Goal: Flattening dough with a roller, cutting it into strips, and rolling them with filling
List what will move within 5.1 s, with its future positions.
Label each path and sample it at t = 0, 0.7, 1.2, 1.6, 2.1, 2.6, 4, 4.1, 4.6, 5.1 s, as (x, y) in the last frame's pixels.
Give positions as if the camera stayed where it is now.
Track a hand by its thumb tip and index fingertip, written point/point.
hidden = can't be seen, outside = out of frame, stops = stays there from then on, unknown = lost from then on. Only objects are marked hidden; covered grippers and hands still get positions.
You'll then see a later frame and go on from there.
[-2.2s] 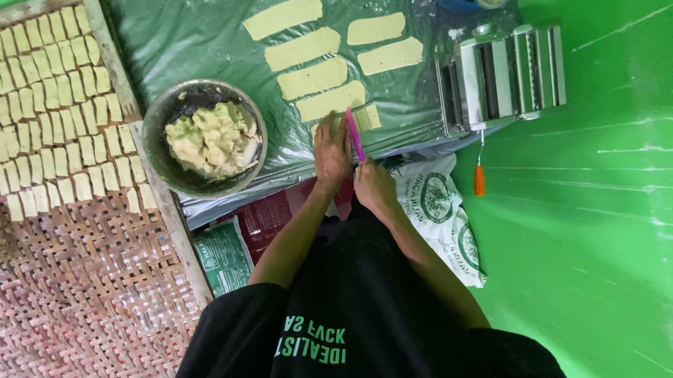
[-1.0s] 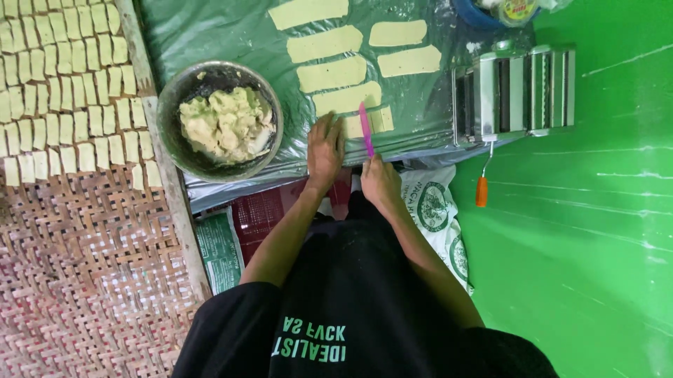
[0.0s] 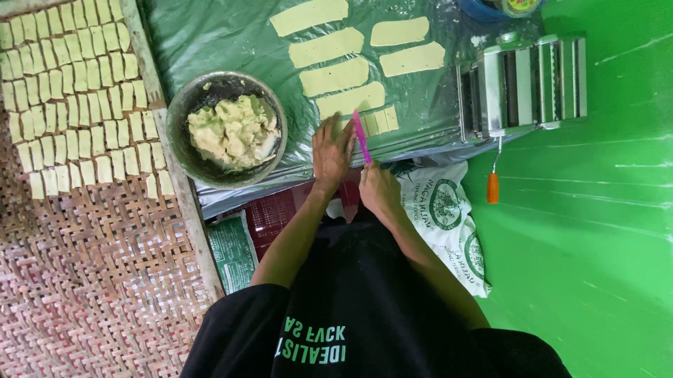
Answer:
pink plastic knife: (362, 138) (359, 137) (358, 139) (362, 139) (364, 138) (356, 136) (349, 138) (348, 137) (352, 149) (355, 153)
left hand: (356, 134)/(355, 122) (354, 133)/(352, 120) (349, 133)/(350, 119) (340, 134)/(337, 122) (343, 135)/(337, 122) (345, 134)/(341, 120) (345, 137)/(340, 125) (344, 137)/(340, 125) (338, 142)/(331, 124) (335, 138)/(331, 125)
right hand: (364, 168)/(369, 175) (363, 167)/(366, 174) (362, 170)/(364, 175) (363, 172)/(367, 176) (367, 169)/(369, 172) (360, 164)/(365, 172) (352, 167)/(356, 174) (351, 168)/(355, 174) (356, 178)/(361, 184) (357, 185)/(362, 191)

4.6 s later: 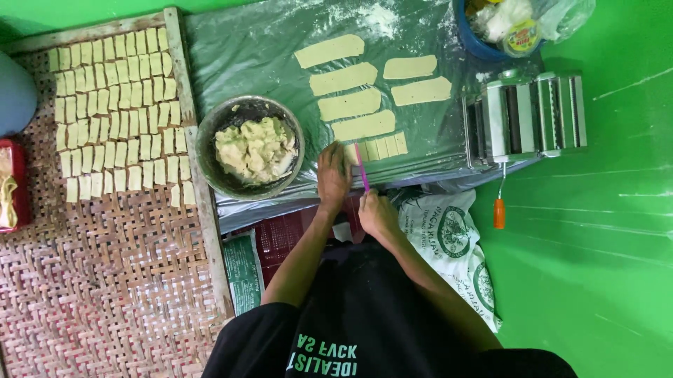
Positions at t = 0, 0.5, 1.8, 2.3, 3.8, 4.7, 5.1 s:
pink plastic knife: (362, 169) (364, 174) (353, 169) (351, 168) (405, 134) (405, 140) (407, 140)
left hand: (349, 163)/(343, 146) (346, 159)/(343, 147) (346, 156)/(346, 148) (346, 163)/(344, 158) (359, 161)/(366, 148) (396, 125)/(395, 107) (395, 125)/(393, 107)
right hand: (365, 196)/(370, 203) (366, 203)/(370, 209) (358, 196)/(360, 203) (357, 193)/(358, 204) (404, 161)/(404, 168) (410, 164)/(410, 176) (414, 163)/(415, 176)

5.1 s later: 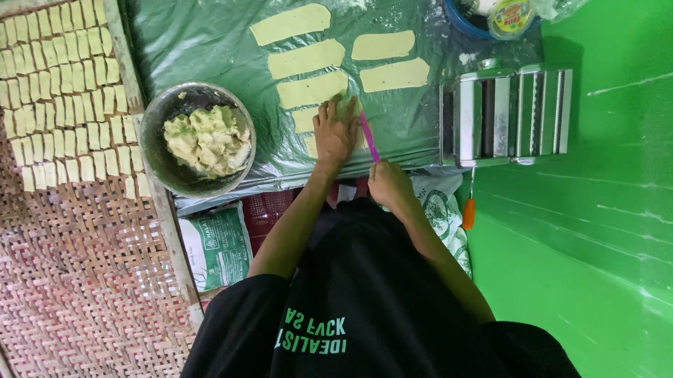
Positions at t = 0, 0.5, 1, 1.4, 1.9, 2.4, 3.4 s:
pink plastic knife: (369, 138) (370, 132) (366, 122) (363, 113) (373, 122) (407, 148) (344, 114)
left hand: (358, 120)/(356, 99) (358, 120)/(355, 101) (357, 121)/(355, 102) (357, 120)/(354, 102) (358, 117)/(356, 104) (365, 118)/(371, 111) (238, 141)/(232, 129)
right hand: (375, 164)/(378, 176) (373, 166)/(379, 170) (370, 151)/(374, 159) (368, 144)/(371, 151) (378, 151)/(374, 160) (407, 182)/(401, 191) (353, 147)/(353, 149)

